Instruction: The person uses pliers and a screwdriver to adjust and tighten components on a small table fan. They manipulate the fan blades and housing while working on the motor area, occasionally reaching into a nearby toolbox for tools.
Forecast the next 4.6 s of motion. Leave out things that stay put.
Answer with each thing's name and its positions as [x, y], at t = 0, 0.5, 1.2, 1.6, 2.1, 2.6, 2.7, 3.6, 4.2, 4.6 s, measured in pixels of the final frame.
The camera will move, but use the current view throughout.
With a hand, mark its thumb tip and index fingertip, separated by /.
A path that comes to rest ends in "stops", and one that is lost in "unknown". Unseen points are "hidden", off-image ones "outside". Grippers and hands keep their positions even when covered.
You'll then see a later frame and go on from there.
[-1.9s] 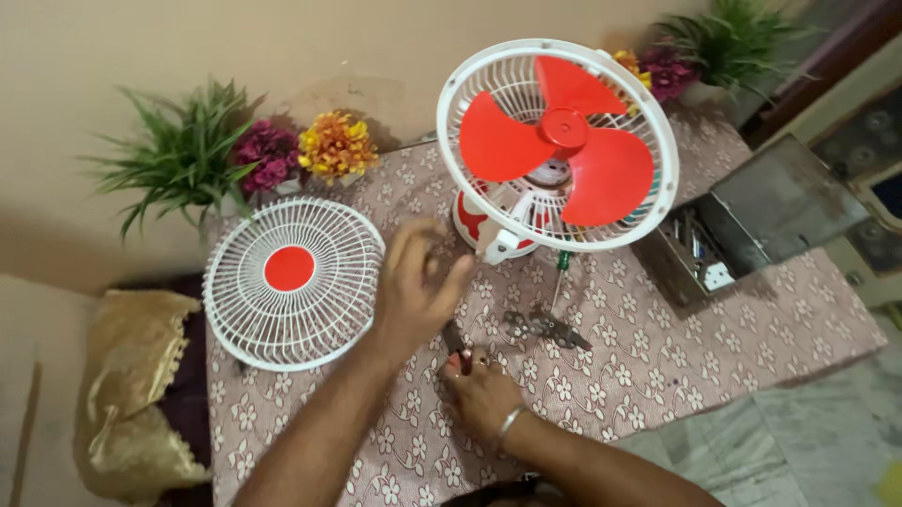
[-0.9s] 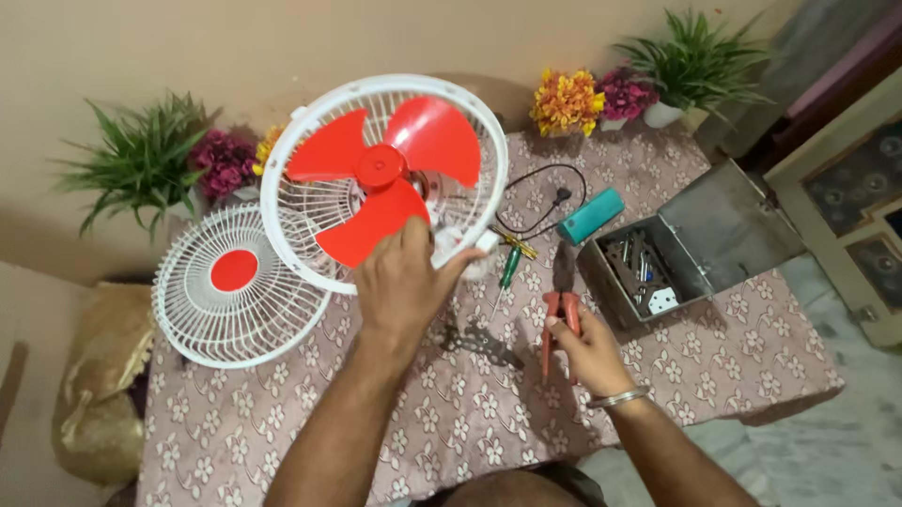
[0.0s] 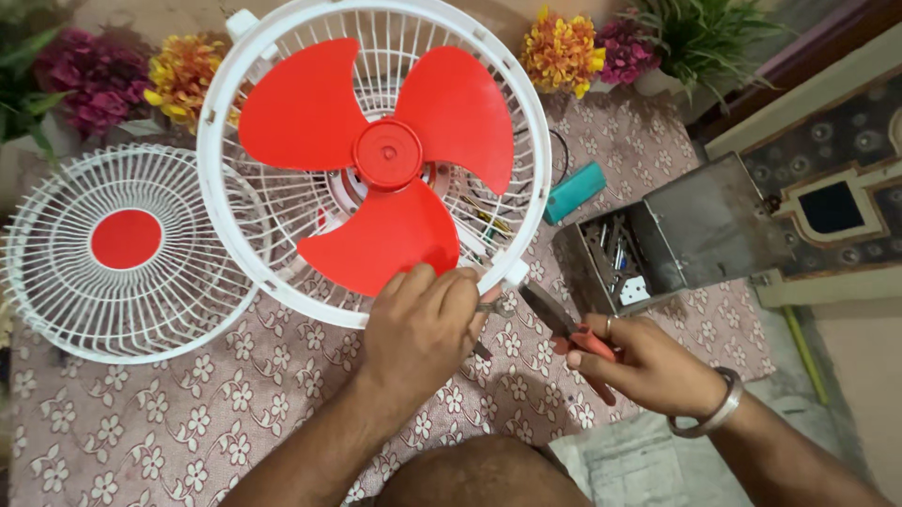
white table fan with red blades: [383, 163] [385, 167] [393, 155] [393, 155] [407, 158] [395, 150] [396, 152] [395, 173] [391, 174] [389, 180]
red-handled pliers: [576, 338] [580, 334] [603, 326] [616, 318] [597, 315] [594, 309] [595, 311] [589, 329] [583, 333] [588, 325]
left hand: [488, 299]/[469, 296] [491, 296]/[462, 313] [565, 337]/[568, 326] [570, 313]/[571, 302] [506, 303]/[511, 291] [461, 307]/[466, 303] [461, 307]/[469, 299] [476, 317]/[454, 341] stops
right hand: [571, 360]/[562, 354] [572, 352]/[581, 359] [580, 343]/[572, 299] [624, 353]/[592, 323] [614, 345]/[602, 359] [625, 338]/[595, 347] [629, 335]/[594, 348] [609, 368]/[594, 378] [588, 360]/[591, 382] [599, 355]/[607, 375]

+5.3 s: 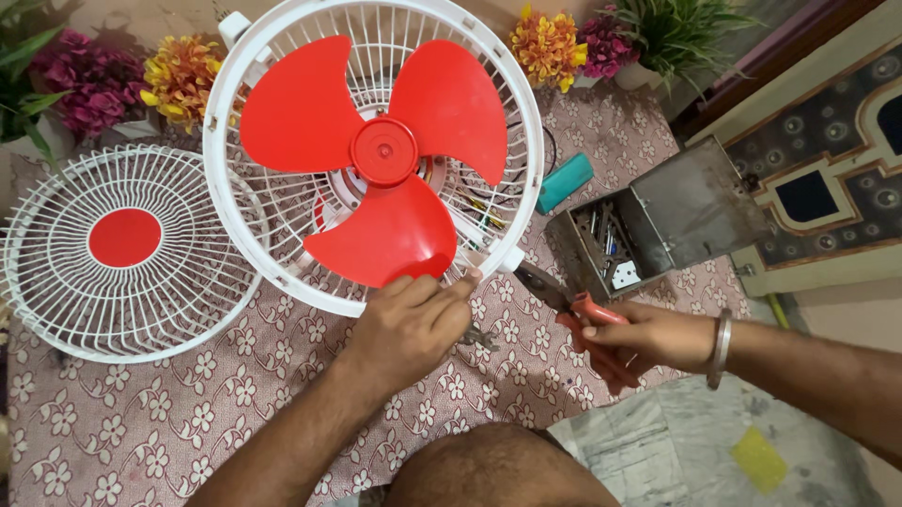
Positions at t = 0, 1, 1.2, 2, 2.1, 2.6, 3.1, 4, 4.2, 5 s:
left hand: [465, 299]/[448, 316] [436, 254]/[422, 261] [430, 257]/[460, 232] [488, 204]/[501, 195] [486, 198]/[498, 188] [517, 232]/[502, 230] [510, 239]/[513, 214] [466, 274]/[502, 224] [469, 271]/[499, 227] [481, 269]/[488, 237]
right hand: [585, 330]/[587, 351] [593, 355]/[597, 360] stops

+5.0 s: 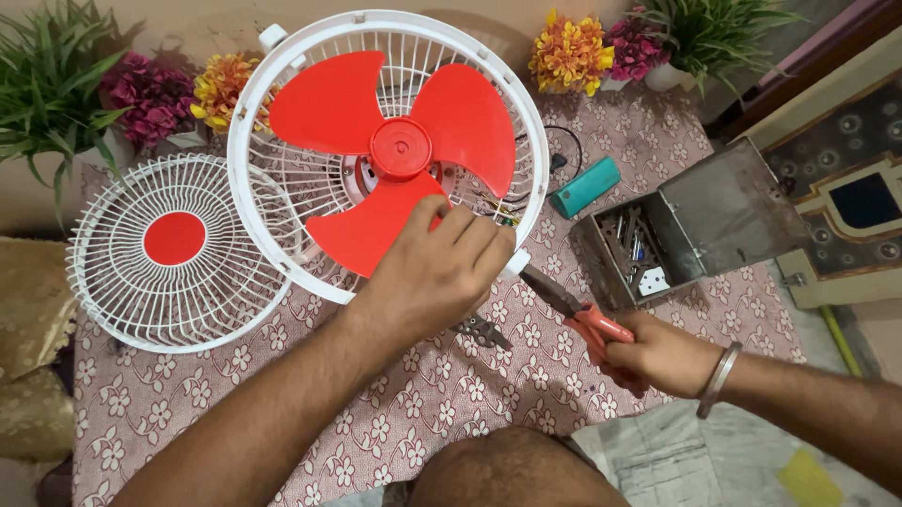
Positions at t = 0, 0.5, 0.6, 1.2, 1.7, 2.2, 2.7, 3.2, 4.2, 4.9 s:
red-handled pliers: [582, 315] [580, 322] [578, 325] [576, 323] [582, 326] [581, 330] [581, 330] [583, 331] [587, 338] [569, 325]
left hand: [491, 268]/[498, 238] [531, 236]/[546, 213] [534, 231]/[546, 213] [543, 226]/[550, 206] [603, 241]/[582, 197] [584, 287]/[521, 218] [598, 245]/[539, 211] [602, 234]/[545, 217] [584, 188]/[567, 158] [544, 194]/[552, 170]
right hand: [604, 358]/[607, 368] [601, 362]/[608, 377] [602, 363]/[606, 374] [599, 362]/[603, 370] [604, 364]/[608, 374] [600, 366]/[602, 365] [602, 369]/[603, 369] [603, 367]/[603, 367] [591, 375]/[574, 366] [583, 363]/[561, 346]

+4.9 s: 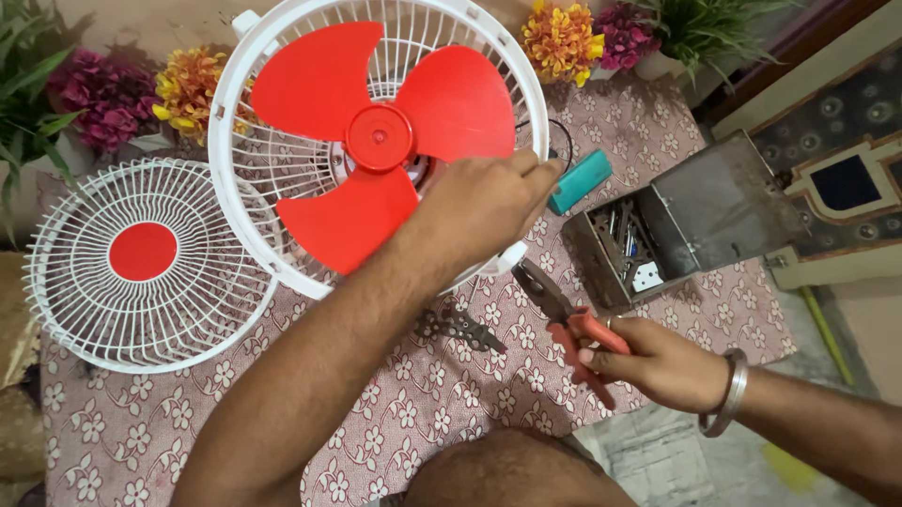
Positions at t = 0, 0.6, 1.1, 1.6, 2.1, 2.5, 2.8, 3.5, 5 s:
red-handled pliers: [571, 324] [579, 316] [581, 313] stops
left hand: [545, 193]/[552, 167] [543, 198]/[546, 181] [544, 200]/[546, 182] [540, 200]/[548, 182] [549, 204]/[551, 187] [561, 205]/[547, 193] [521, 194]/[532, 185] [539, 202]/[536, 199] [536, 200]/[537, 184]
right hand: [587, 363]/[563, 345] [588, 352]/[579, 352] [589, 350]/[582, 342] [590, 349]/[584, 330] [592, 349]/[597, 344] [599, 354]/[601, 346] [594, 348]/[605, 346] stops

